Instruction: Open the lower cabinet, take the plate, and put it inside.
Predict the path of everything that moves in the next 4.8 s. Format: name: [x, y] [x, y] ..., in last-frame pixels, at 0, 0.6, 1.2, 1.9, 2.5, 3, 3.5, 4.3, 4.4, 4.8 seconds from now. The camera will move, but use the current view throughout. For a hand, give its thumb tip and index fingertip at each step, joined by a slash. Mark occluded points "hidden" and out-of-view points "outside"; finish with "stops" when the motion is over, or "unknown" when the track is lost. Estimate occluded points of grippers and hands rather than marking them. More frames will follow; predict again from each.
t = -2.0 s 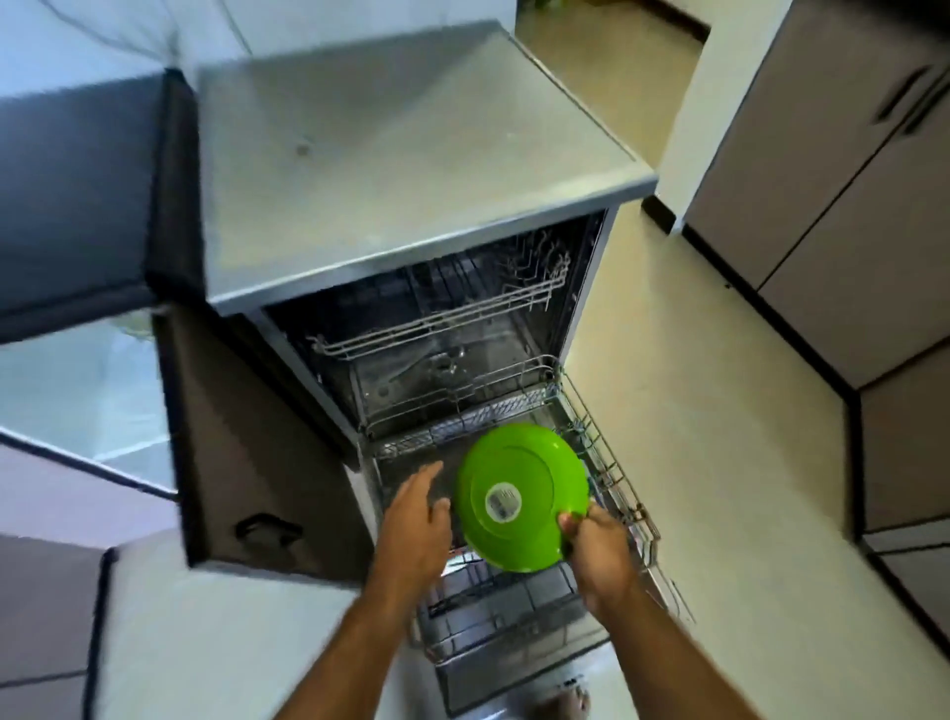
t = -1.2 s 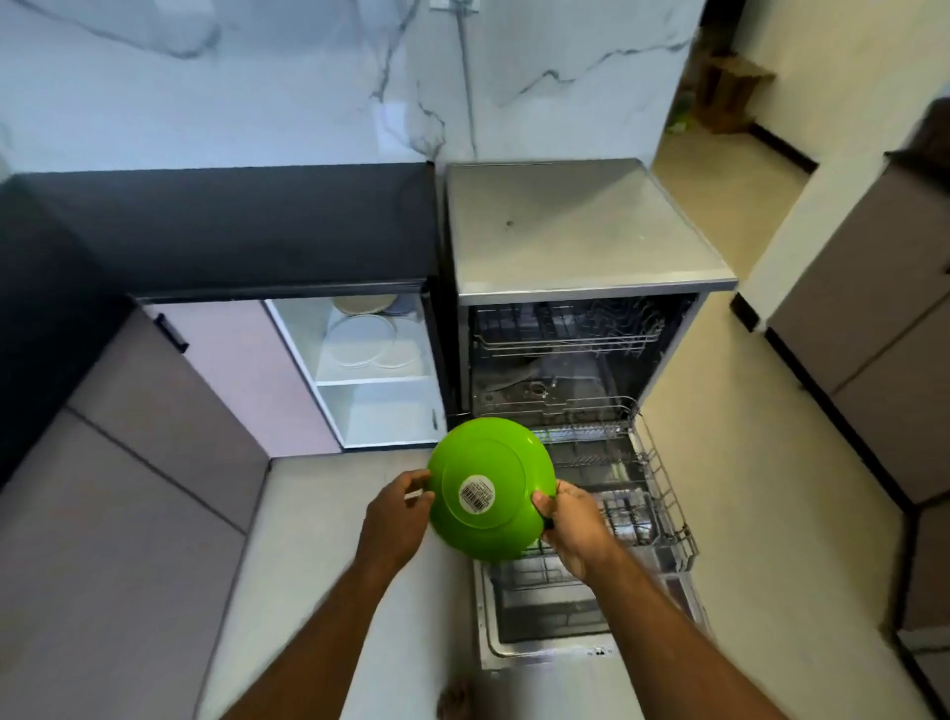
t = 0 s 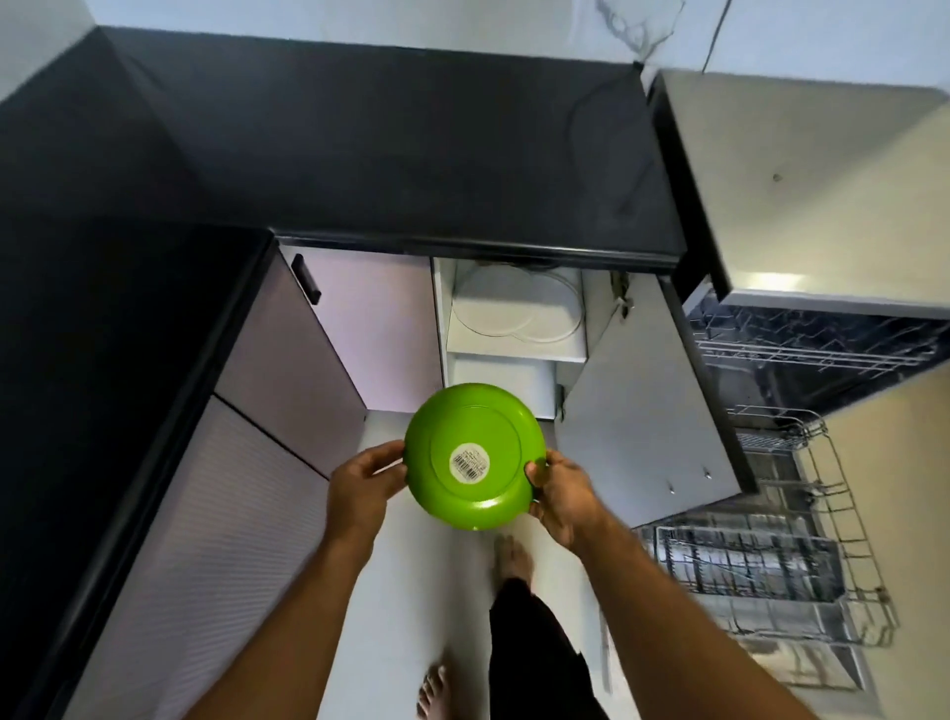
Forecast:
green plastic plate: [475, 456] [476, 408] [487, 381] [480, 361] [479, 357] [481, 341] stops
left hand: [408, 474]/[407, 449] [444, 419]/[444, 405] [477, 392]/[468, 377] [479, 381]/[459, 363] [473, 376]/[462, 359] [473, 375]/[465, 359] [473, 375]/[467, 361] [477, 379]/[473, 365] [478, 380]/[475, 365] [470, 412]/[472, 391]
right hand: [525, 472]/[519, 453] [514, 426]/[506, 418] [513, 384]/[507, 385] [503, 359]/[508, 358] [485, 373]/[485, 366] [481, 371]/[481, 350] [483, 370]/[485, 358] [502, 384]/[506, 370] [502, 393]/[507, 380] [498, 424]/[505, 404]

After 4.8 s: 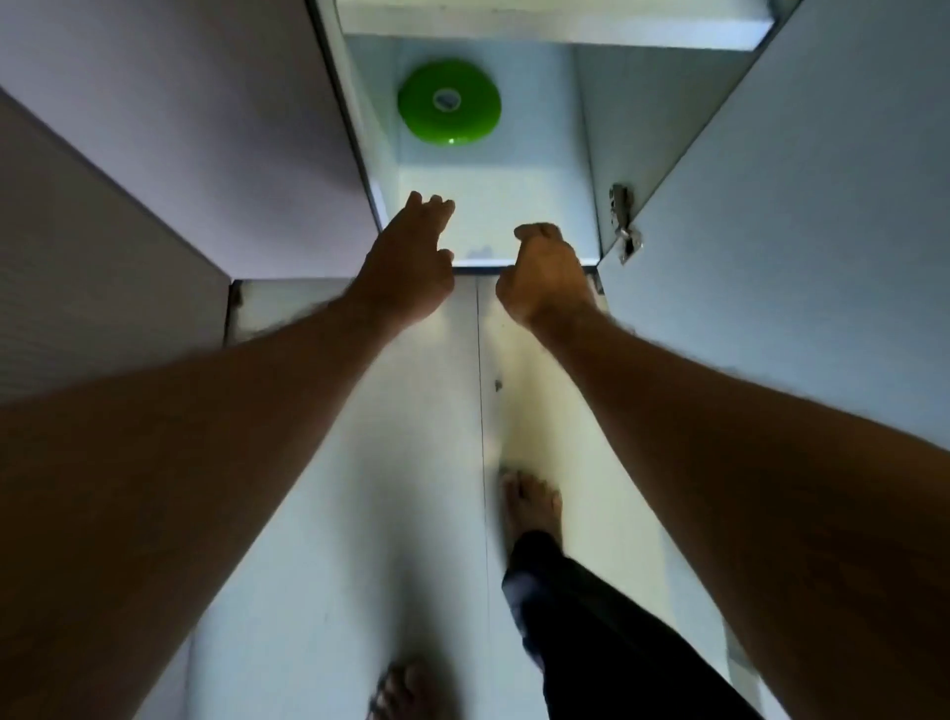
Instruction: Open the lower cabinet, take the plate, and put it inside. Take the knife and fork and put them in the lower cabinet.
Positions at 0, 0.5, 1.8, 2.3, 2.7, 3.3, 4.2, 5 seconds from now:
left hand: [440, 248]/[440, 193] [495, 405]/[477, 300] outside outside outside outside outside outside
right hand: [512, 273]/[523, 225] [580, 426]/[592, 335] outside outside outside outside outside outside

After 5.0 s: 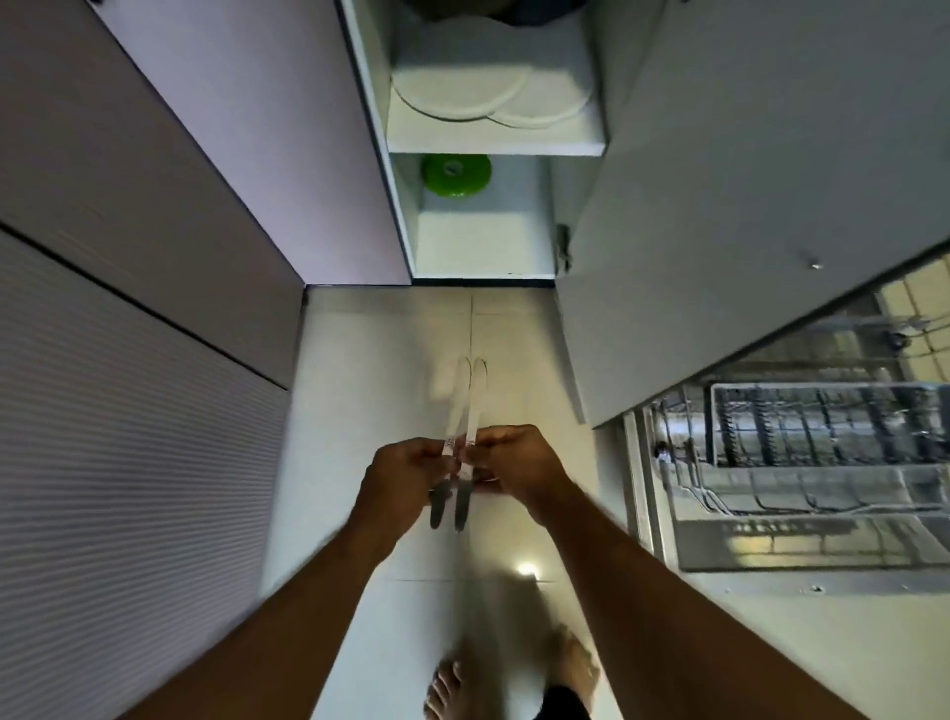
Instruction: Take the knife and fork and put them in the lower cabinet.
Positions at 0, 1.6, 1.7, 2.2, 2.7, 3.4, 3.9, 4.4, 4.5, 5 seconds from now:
steel table knife: [451, 436] [439, 235] [442, 232] [435, 226] [432, 219] [428, 223] stops
steel table knife: [471, 439] [459, 238] [456, 237] [448, 232] [449, 232] [444, 230] stops
left hand: [447, 464]/[462, 461] [440, 243]/[440, 243] [438, 245]/[438, 242] [434, 234]/[427, 229] [439, 233]/[430, 227] [437, 239]/[430, 231] [435, 239]/[424, 233] [434, 245]/[430, 221] [431, 244]/[433, 217] [428, 283]/[435, 249]
right hand: [463, 454]/[457, 451] [453, 241]/[457, 246] [449, 235]/[457, 241] [446, 236]/[453, 241] [447, 232]/[453, 237] [453, 250]/[446, 245] [452, 250]/[444, 243] [450, 244]/[459, 243] [455, 251]/[463, 244] [458, 297]/[468, 277]

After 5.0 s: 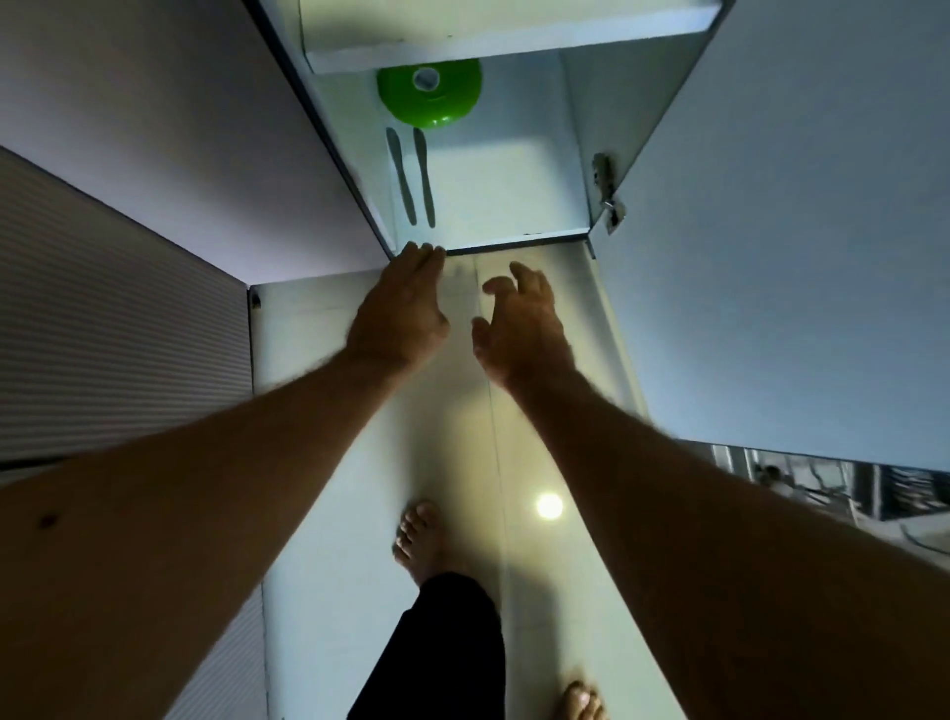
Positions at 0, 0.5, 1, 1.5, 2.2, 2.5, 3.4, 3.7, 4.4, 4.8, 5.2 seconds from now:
steel fork: hidden hidden hidden hidden hidden hidden hidden outside outside outside [746, 660]
steel fork: hidden hidden hidden hidden hidden hidden hidden outside outside outside [809, 687]
left hand: [430, 298]/[433, 240] [579, 498]/[588, 425] [897, 686]/outside outside outside outside outside outside outside outside [736, 689]/[733, 658]
right hand: [480, 317]/[490, 278] [665, 533]/[669, 465] outside outside outside outside outside outside outside outside [783, 716]/[781, 685]

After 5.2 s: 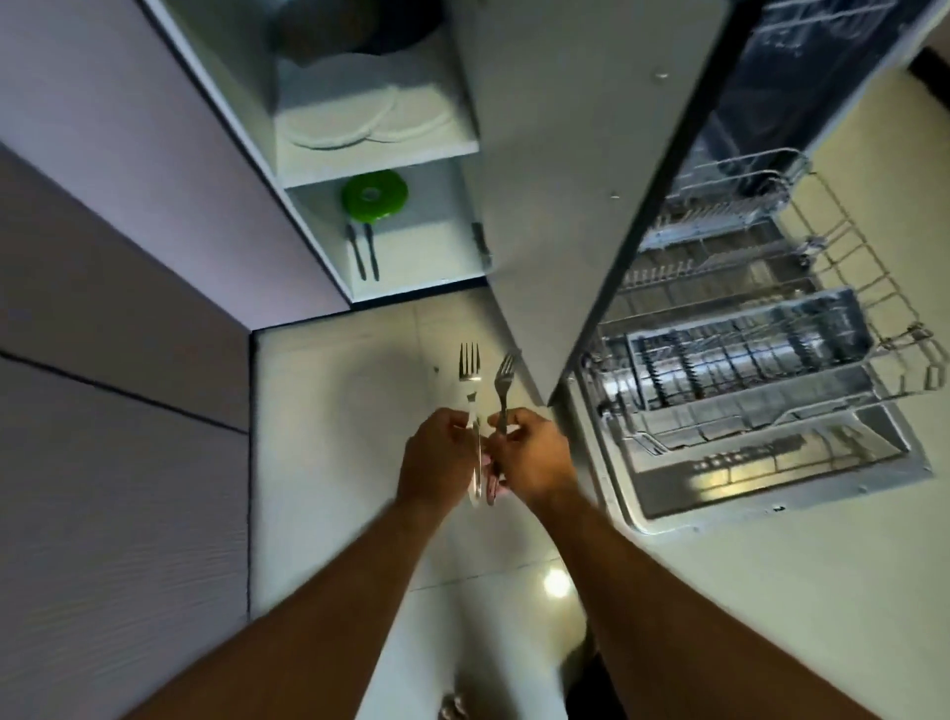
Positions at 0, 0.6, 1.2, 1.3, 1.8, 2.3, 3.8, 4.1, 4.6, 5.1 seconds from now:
steel fork: [473, 417] [352, 325] [349, 290] [353, 289] [391, 254] [410, 243] [430, 226] stops
steel fork: [502, 423] [386, 336] [390, 285] [390, 285] [417, 246] [438, 228] [451, 228] [452, 227] [451, 227] [446, 216]
left hand: [465, 427]/[472, 422] [357, 338]/[366, 340] [351, 295]/[368, 298] [354, 291]/[372, 295] [399, 254]/[398, 260] [408, 245]/[410, 246] [439, 239]/[428, 228] [443, 246]/[432, 227] [435, 250]/[432, 230] [418, 244]/[427, 231]
right hand: [491, 439]/[489, 425] [387, 353]/[383, 339] [390, 293]/[385, 290] [391, 291]/[386, 292] [417, 256]/[414, 259] [431, 238]/[437, 240] [444, 229]/[451, 237] [442, 232]/[455, 238] [443, 230]/[456, 239] [433, 234]/[445, 232]

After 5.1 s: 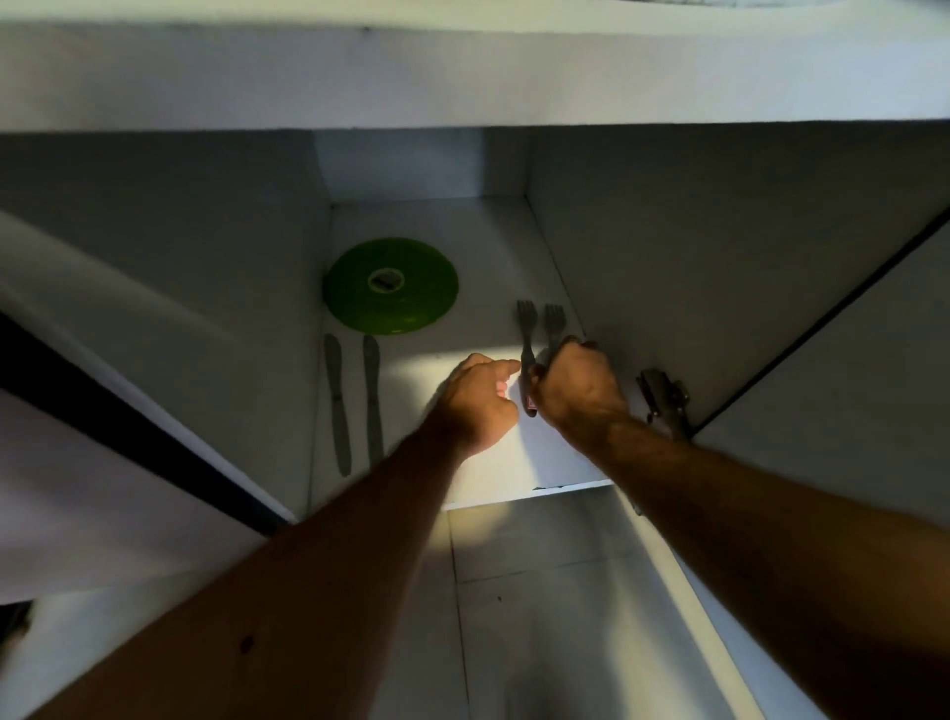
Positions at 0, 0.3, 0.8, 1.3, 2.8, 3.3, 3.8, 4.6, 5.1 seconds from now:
left hand: [499, 399]/[511, 368] [453, 448]/[465, 373] outside/[375, 448] unknown
right hand: [524, 374]/[544, 371] [533, 388]/[563, 357] [578, 531]/[650, 402] unknown

